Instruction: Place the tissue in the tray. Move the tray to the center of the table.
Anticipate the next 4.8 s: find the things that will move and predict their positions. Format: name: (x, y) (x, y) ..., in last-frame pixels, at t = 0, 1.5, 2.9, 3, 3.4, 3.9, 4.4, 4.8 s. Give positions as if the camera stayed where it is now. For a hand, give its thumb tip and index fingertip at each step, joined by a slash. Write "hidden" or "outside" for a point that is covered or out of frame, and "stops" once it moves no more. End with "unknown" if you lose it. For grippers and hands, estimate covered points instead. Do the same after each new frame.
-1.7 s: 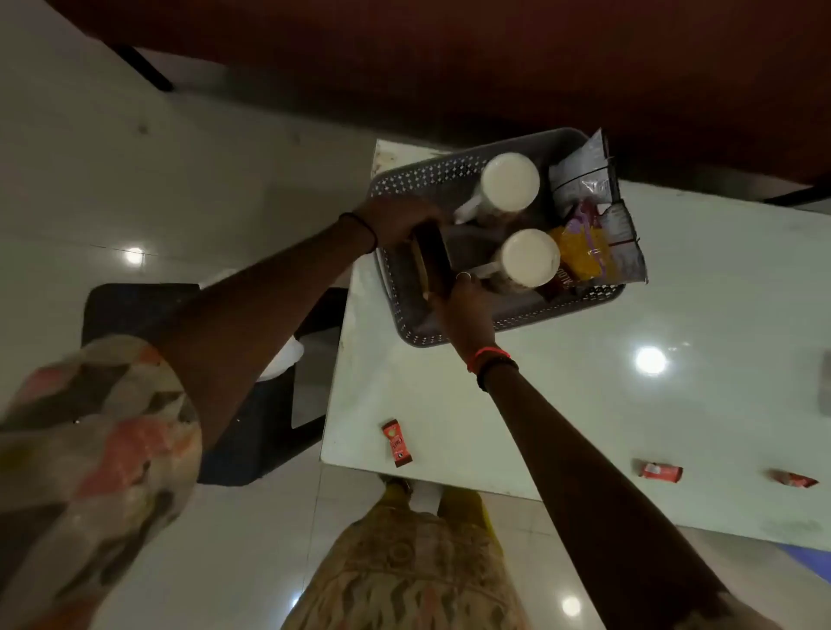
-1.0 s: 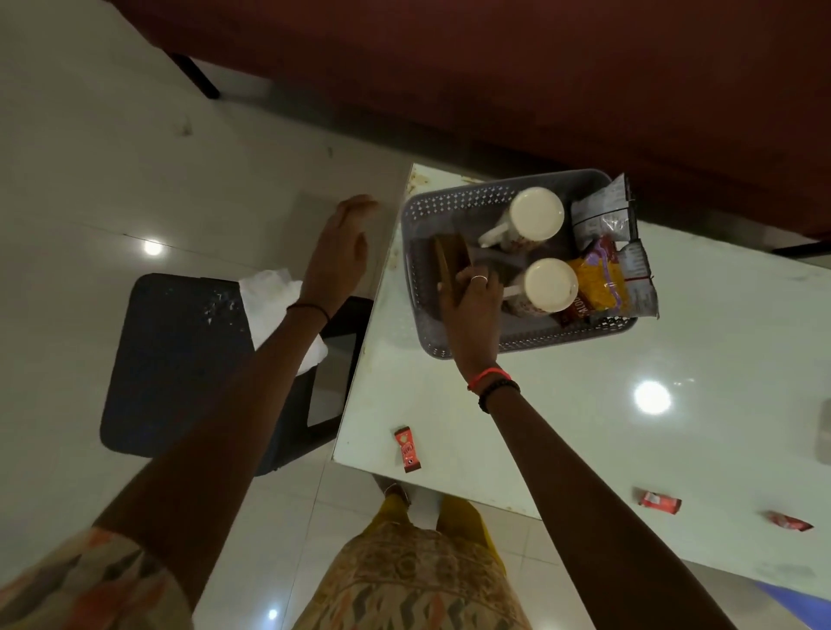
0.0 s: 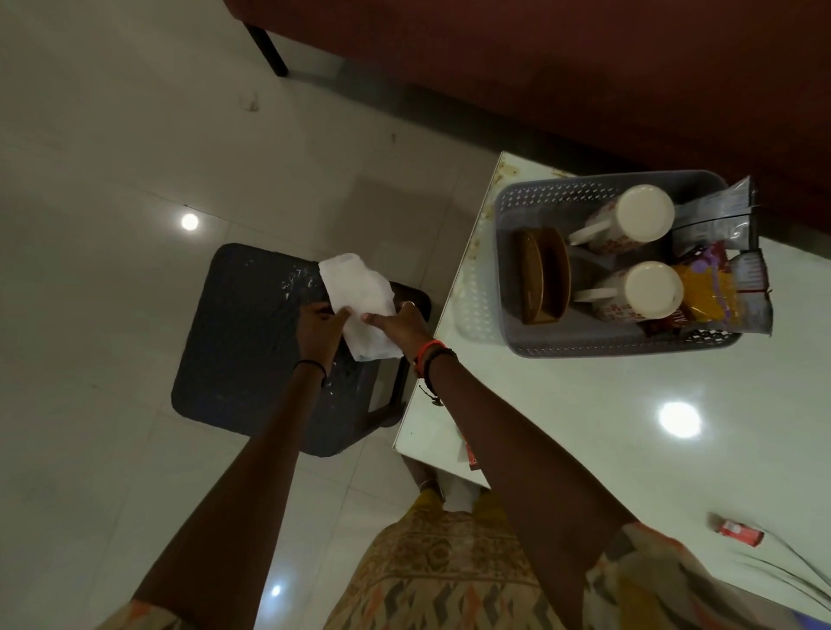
white tissues: (361, 305) (574, 368) (565, 287) (565, 295) stops
grey perforated plastic tray: (615, 266) (615, 266) (615, 266) (615, 266) (609, 267) (605, 265) (614, 306) (641, 397)
left hand: (352, 311)/(336, 312) (559, 332)/(542, 315) (558, 230)/(546, 231) (541, 226)/(539, 229) (517, 263)/(499, 269) (503, 285)/(503, 278) (510, 294)/(516, 291) (526, 358)/(535, 372)
right hand: (361, 314)/(387, 314) (580, 344)/(573, 335) (569, 325)/(561, 320) (583, 329)/(567, 326) (806, 239)/(807, 244) (749, 265)/(731, 265) (770, 327)/(751, 319) (816, 449)/(792, 433)

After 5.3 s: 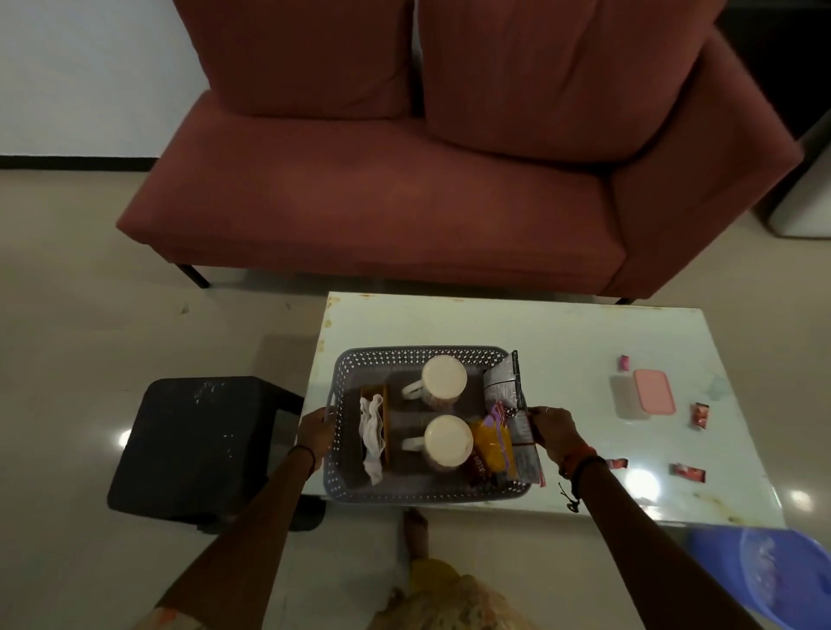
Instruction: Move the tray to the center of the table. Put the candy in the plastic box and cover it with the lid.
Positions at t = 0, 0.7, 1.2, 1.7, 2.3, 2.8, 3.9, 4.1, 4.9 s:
grey perforated plastic tray: (427, 423) (545, 439) (555, 408) (543, 368) (535, 367) (542, 365) stops
left hand: (341, 415)/(348, 417) (457, 417)/(461, 422) (482, 396)/(477, 393) (479, 361)/(475, 358) (471, 358)/(470, 358) (479, 362)/(463, 356) (670, 418)/(663, 403) (688, 421)/(673, 388) (662, 412)/(641, 364)
right hand: (533, 421)/(525, 418) (648, 447)/(648, 446) (647, 418)/(649, 415) (631, 378)/(623, 380) (619, 376)/(610, 381) (632, 379)/(623, 377) (691, 422)/(695, 417) (699, 408)/(692, 404) (660, 390)/(659, 372)

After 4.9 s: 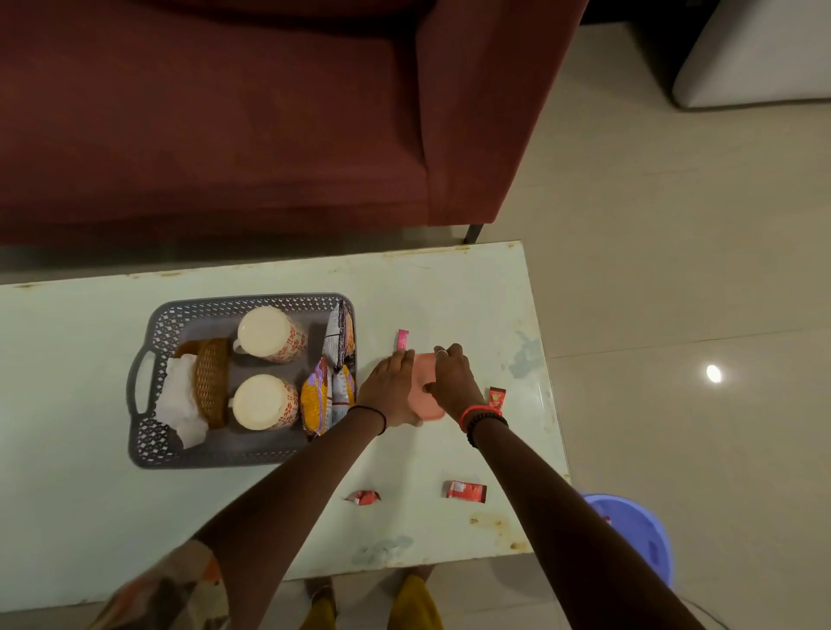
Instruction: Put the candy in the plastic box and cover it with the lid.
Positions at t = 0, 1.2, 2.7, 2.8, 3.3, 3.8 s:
pink plastic lid: (425, 386) (437, 391) (470, 328) stops
red wrapped candy: (237, 527) (237, 527) (243, 519) (244, 518) (251, 517) (302, 505)
red wrapped candy: (465, 491) (465, 491) (463, 481) (467, 476) (450, 394) (429, 389)
left hand: (425, 420)/(410, 347) (419, 420)/(401, 362) (231, 527)/(239, 514) (231, 525)/(239, 514) (237, 523)/(244, 517) (295, 509)/(294, 501)
right hand: (431, 384)/(438, 353) (452, 394)/(459, 387) (457, 486)/(461, 476) (460, 482)/(466, 479) (452, 384)/(453, 385) (378, 457)/(383, 447)

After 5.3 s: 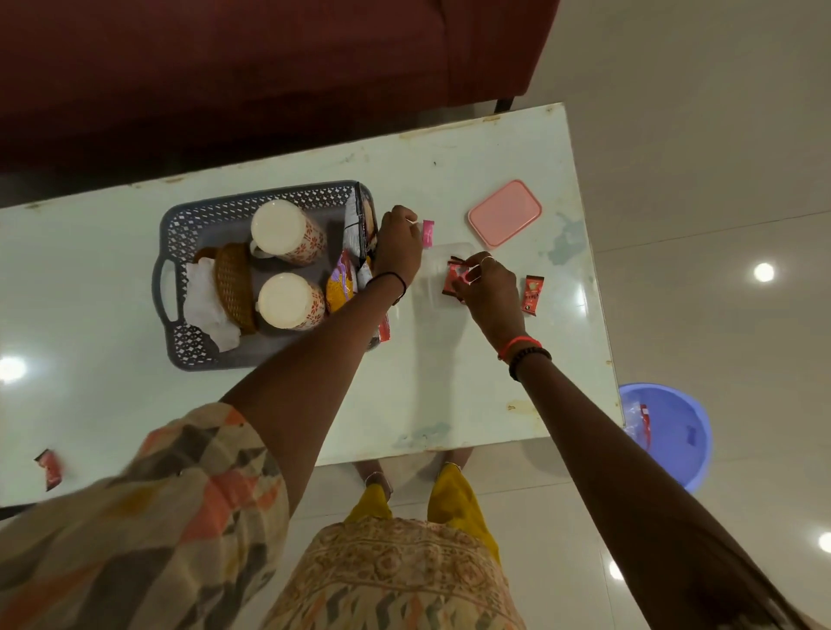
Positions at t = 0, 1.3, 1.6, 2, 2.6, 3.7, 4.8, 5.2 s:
red wrapped candy: (49, 469) (49, 469) (49, 469) (49, 469) (49, 469) (49, 469) (70, 459) (250, 434)
red wrapped candy: (531, 295) (520, 306) (520, 307) (487, 261) (450, 267) hidden hidden hidden
pink wrapped candy: (427, 233) (442, 248) (443, 286) (447, 293) stops
left hand: (410, 225)/(412, 221) (447, 249)/(442, 246) (446, 287)/(450, 284) (442, 272)/(442, 261) (374, 297)/(379, 282) (62, 484)/(39, 473) (77, 460)/(65, 468) (261, 439)/(253, 438)
right hand: (461, 272)/(469, 263) (528, 297)/(525, 294) (524, 293)/(524, 291) (500, 260)/(496, 256) (470, 267)/(467, 255) (337, 388)/(347, 392) (316, 397)/(314, 394) (418, 370)/(414, 364)

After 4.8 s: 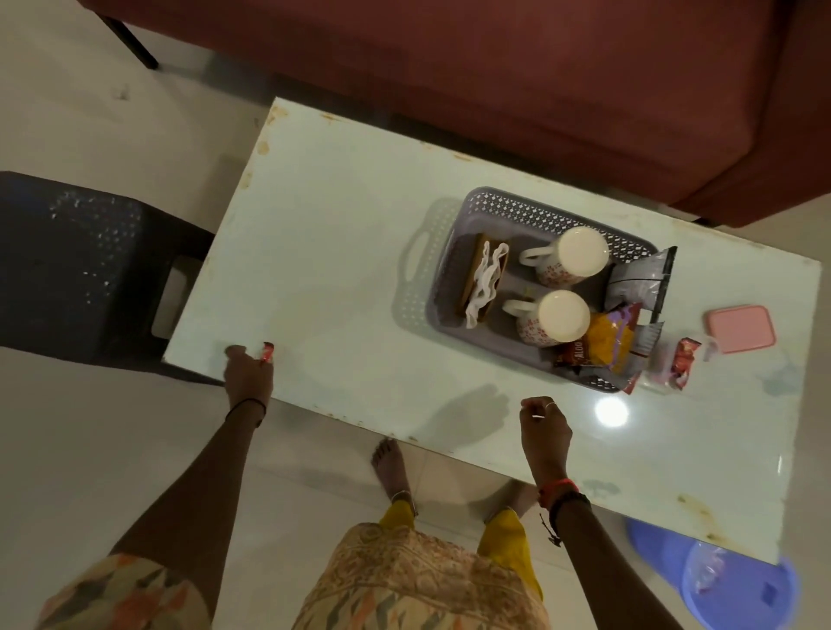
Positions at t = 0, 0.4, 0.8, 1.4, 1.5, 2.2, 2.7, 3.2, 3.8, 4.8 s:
pink plastic lid: (740, 329) (740, 329) (740, 329) (740, 329) (740, 329) (730, 333) (746, 372) (727, 381) (681, 363) (682, 367)
red wrapped candy: (266, 352) (480, 416) (687, 441) (704, 360) (704, 360) hidden hidden hidden hidden hidden
left hand: (275, 356)/(255, 358) (489, 426)/(484, 422) (690, 444)/(679, 438) (703, 369)/(701, 354) (700, 369)/(698, 347) (668, 372)/(653, 350) (666, 373)/(653, 355) (664, 368)/(664, 340) (677, 381)/(665, 341) (677, 381)/(692, 327)
right hand: (538, 410)/(530, 406) (649, 432)/(640, 424) (726, 421)/(716, 411) (765, 380)/(753, 367) (770, 372)/(764, 356) (708, 361)/(714, 326) (745, 389)/(737, 370) (769, 391)/(756, 382) (726, 370)/(715, 377) (723, 374)/(712, 373)

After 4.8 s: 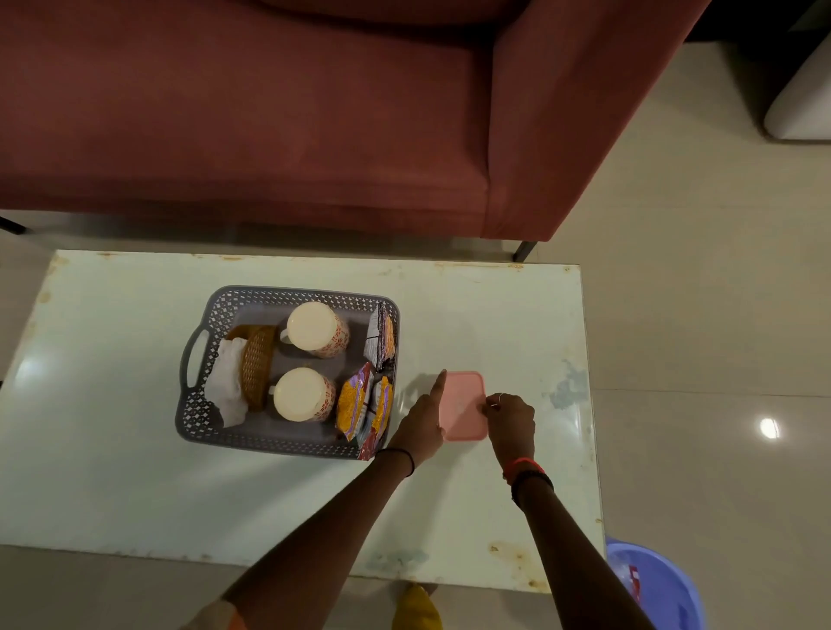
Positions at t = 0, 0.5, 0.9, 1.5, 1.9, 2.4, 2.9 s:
pink plastic lid: (462, 405) (464, 405) (465, 404) (464, 404) (464, 404) (462, 404) (425, 390)
clear plastic box: (458, 409) (460, 409) (462, 408) (460, 408) (460, 407) (455, 408) (423, 395)
left hand: (441, 425)/(442, 367) (449, 433)/(442, 371) (448, 433)/(442, 370) (450, 432)/(441, 369) (451, 438)/(442, 369) (449, 436)/(457, 451) (433, 430)/(441, 435)
right hand: (487, 406)/(484, 405) (487, 408)/(486, 406) (486, 378)/(481, 378) (490, 434)/(483, 417) (490, 439)/(486, 426) (485, 429)/(485, 410) (439, 427)/(448, 394)

